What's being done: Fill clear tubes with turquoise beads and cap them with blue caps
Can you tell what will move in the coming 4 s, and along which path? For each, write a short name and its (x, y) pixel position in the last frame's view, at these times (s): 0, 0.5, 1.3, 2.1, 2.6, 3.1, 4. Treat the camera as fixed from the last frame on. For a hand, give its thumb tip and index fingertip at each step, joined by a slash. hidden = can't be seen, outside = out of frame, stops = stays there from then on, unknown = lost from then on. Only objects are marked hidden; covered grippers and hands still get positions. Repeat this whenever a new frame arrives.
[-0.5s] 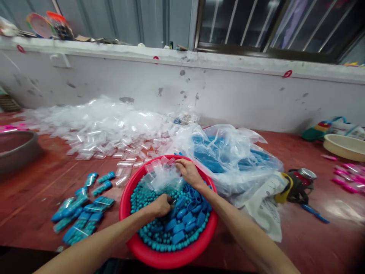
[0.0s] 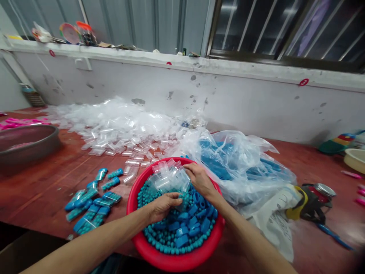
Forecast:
clear bead tube: (181, 201) (163, 201) (173, 202) (173, 209) (172, 209) (172, 209) (169, 208)
left hand: (185, 203)/(186, 201) (167, 196)/(167, 197) (172, 199)/(173, 200) (173, 203)/(173, 204) (176, 204)/(175, 200) (175, 207)/(178, 195) (173, 201)/(173, 193)
right hand: (185, 171)/(181, 169) (173, 224)/(172, 219) (179, 193)/(180, 191) (186, 208)/(178, 205) (179, 200)/(173, 197) (182, 202)/(180, 204) (176, 202)/(176, 202)

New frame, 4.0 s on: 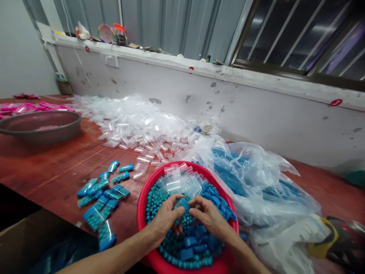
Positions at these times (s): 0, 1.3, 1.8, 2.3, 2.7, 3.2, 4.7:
clear bead tube: (182, 214) (183, 214) (185, 212) (188, 212) (182, 215) (140, 182) (131, 169)
blue cap: (183, 205) (184, 205) (185, 205) (189, 205) (182, 205) (146, 177) (132, 173)
right hand: (190, 209)/(189, 210) (179, 230)/(189, 196) (182, 231)/(187, 196) (190, 217)/(187, 207) (174, 231)/(181, 201) (194, 209)/(191, 204) unknown

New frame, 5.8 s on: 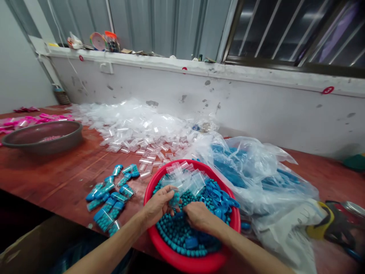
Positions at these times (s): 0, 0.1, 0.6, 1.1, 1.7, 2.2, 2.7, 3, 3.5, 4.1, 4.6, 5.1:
clear bead tube: (174, 199) (179, 198) (178, 204) (182, 204) (187, 203) (187, 206) (185, 209) (187, 206) (187, 209) (151, 190) (119, 204) (119, 204)
blue cap: hidden hidden hidden (190, 200) (189, 197) (189, 198) (186, 201) (188, 199) (187, 202) (156, 185) (111, 204) (111, 204)
left hand: (177, 192)/(177, 191) (178, 193)/(178, 192) (177, 204)/(178, 203) unknown
right hand: (187, 216)/(185, 218) (189, 207)/(187, 209) (189, 209)/(187, 209) (198, 207)/(196, 205) (198, 204)/(189, 194) (195, 199)/(189, 199) (191, 203)/(190, 214) (197, 200)/(191, 190) (182, 230)/(186, 189) (194, 206)/(191, 193) (191, 202)/(188, 199) (204, 210)/(195, 199)

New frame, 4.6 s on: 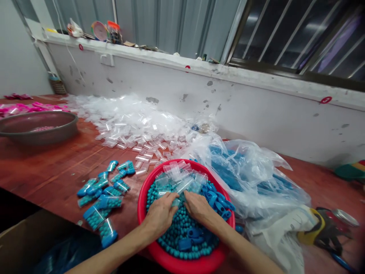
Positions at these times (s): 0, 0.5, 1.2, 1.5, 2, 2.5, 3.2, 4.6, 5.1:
clear bead tube: (175, 202) (175, 205) (187, 204) (189, 202) (178, 221) (193, 208) (181, 208) (183, 208) (183, 212)
left hand: (176, 206)/(182, 198) (177, 224)/(180, 222) (192, 205)/(192, 200) (194, 201)/(190, 197) (176, 225)/(182, 220) (200, 216)/(203, 208) (186, 207)/(183, 202) (184, 211)/(186, 199) (184, 214)/(190, 201)
right hand: (188, 202)/(184, 200) (200, 212)/(192, 200) (205, 204)/(198, 204) (198, 204)/(193, 193) (192, 206)/(185, 204) (211, 207)/(202, 203) (193, 216)/(193, 219) (189, 208)/(190, 220) (192, 215)/(200, 228)

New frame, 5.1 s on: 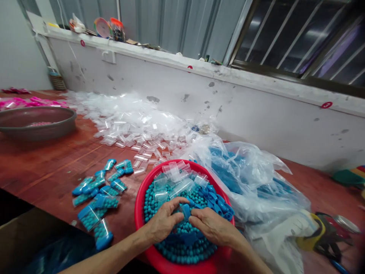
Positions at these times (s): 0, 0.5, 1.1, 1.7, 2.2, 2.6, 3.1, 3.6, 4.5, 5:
clear bead tube: (181, 214) (179, 213) (180, 216) (179, 213) (176, 211) (119, 187) (134, 197) stops
blue cap: (185, 209) (182, 206) (183, 211) (181, 205) (176, 202) (123, 184) (133, 195) stops
left hand: (183, 217)/(189, 204) (183, 211)/(187, 200) (187, 212)/(187, 207) (184, 213)/(186, 202) (180, 205)/(180, 201) (129, 181)/(129, 169) (171, 208)/(179, 208) (178, 207)/(182, 208) (188, 228)/(183, 229) (188, 221)/(185, 219)
right hand: (191, 218)/(199, 232) (189, 209)/(186, 219) (193, 219)/(187, 209) (171, 229)/(177, 199) (171, 223)/(177, 193) (182, 219)/(179, 214) (186, 224)/(184, 226) (188, 228)/(188, 225) (193, 217)/(190, 214) (194, 215)/(191, 212)

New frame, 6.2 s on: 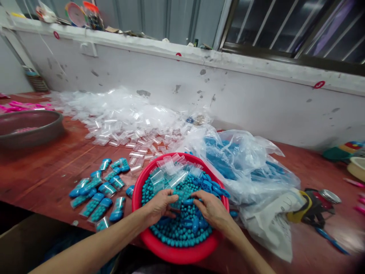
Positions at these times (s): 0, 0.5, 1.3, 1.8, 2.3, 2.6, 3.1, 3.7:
blue cap: (188, 202) (185, 202) (183, 202) (182, 198) (182, 195) (182, 192) (180, 193) (179, 194)
left hand: (182, 196)/(179, 197) (181, 194)/(180, 193) (183, 196)/(181, 193) (183, 204)/(184, 201) (183, 198)/(182, 197) (184, 197)/(184, 188) (182, 196)/(181, 188) (183, 200)/(184, 187)
right hand: (195, 200)/(190, 198) (195, 201)/(192, 202) (188, 197)/(187, 189) (187, 192)/(183, 180) (193, 195)/(187, 185) (187, 194)/(179, 196) (187, 198)/(181, 195) (173, 221)/(180, 187)

